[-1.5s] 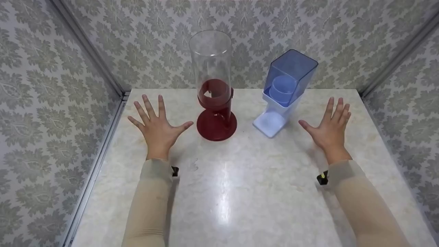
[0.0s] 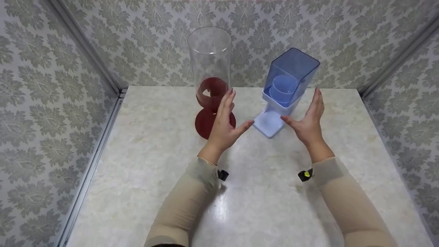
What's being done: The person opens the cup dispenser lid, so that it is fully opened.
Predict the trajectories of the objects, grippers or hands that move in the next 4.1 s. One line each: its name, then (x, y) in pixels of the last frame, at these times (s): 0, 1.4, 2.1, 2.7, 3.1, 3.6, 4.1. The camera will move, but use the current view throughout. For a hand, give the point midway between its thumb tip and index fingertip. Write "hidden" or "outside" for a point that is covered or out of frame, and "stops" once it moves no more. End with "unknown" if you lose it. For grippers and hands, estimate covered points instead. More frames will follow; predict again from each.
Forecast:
light blue cup dispenser base: (276, 113) (276, 113) (272, 123) (271, 131) (271, 133) (274, 133) (276, 131)
translucent blue square dispenser lid: (291, 75) (289, 78) (284, 88) (284, 99) (283, 103) (286, 103) (289, 101)
left hand: (239, 105) (261, 93) (258, 108) (258, 122) (259, 115) stops
right hand: (294, 101) (284, 93) (282, 103) (279, 114) (279, 118) (284, 118) (296, 113)

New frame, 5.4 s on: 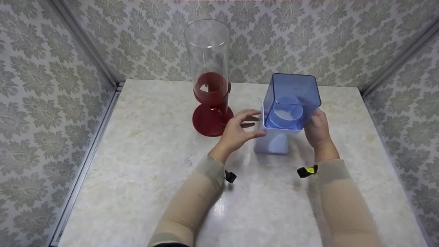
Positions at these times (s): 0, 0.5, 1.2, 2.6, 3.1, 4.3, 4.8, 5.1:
translucent blue square dispenser lid: (291, 101) (291, 101) (292, 99) (297, 100) (293, 100) hidden hidden (333, 118)
left hand: (259, 121) (267, 112) stops
right hand: (298, 104) (300, 91) (297, 91) (306, 95) (302, 91) unknown

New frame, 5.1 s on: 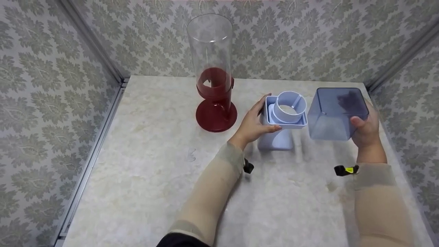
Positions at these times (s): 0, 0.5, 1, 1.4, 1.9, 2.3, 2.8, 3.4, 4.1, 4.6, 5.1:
translucent blue square dispenser lid: (337, 113) (333, 117) (329, 126) (326, 128) stops
left hand: (272, 109) (272, 110) (272, 110) (273, 111) (272, 111) (273, 110) (273, 109) (250, 108) (197, 101) (197, 92) (202, 87)
right hand: (343, 103) (338, 112) (337, 119) (336, 123) (335, 127) (334, 127) (334, 128) (357, 122) (250, 142) (223, 107) (229, 78)

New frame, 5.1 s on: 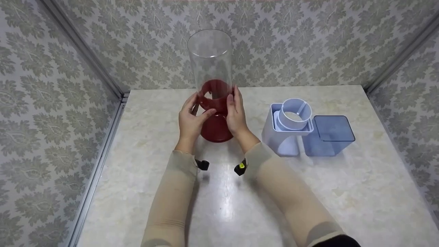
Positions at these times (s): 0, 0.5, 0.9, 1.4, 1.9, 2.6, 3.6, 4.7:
red cup dispenser base: (215, 112) (215, 114) (216, 116) (214, 117) (215, 117) (215, 117) (212, 122) (209, 123)
clear cylindrical dispenser lid: (212, 67) (209, 68) (210, 70) (208, 72) (208, 72) (208, 72) (207, 77) (202, 78)
left hand: (203, 99) (200, 99) (197, 103) (192, 104) (195, 110) (203, 114) (191, 113) (196, 119)
right hand: (229, 89) (226, 94) (227, 102) (224, 111) (232, 102) (228, 106) (215, 121) (214, 109)

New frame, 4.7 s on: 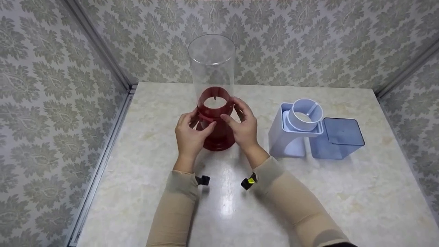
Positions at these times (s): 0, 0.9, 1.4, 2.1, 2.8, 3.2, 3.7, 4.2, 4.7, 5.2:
red cup dispenser base: (217, 119) (206, 126) (202, 126) stops
clear cylindrical dispenser lid: (213, 73) (198, 80) (193, 80) (193, 80) (194, 81) (196, 79) (197, 79) (212, 72) (250, 75) (254, 94)
left hand: (204, 115) (187, 115) (180, 111) stops
right hand: (223, 105) (215, 106) (207, 85) (193, 88) (194, 90) (195, 90) (196, 90) (209, 82) (240, 84) (248, 101)

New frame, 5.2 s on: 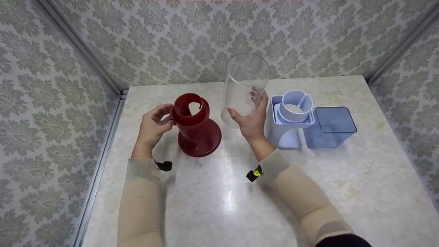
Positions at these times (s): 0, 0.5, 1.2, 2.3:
clear cylindrical dispenser lid: (244, 90) (244, 104) (238, 112) (239, 116)
right hand: (238, 97) (240, 110) (238, 118) (237, 123)

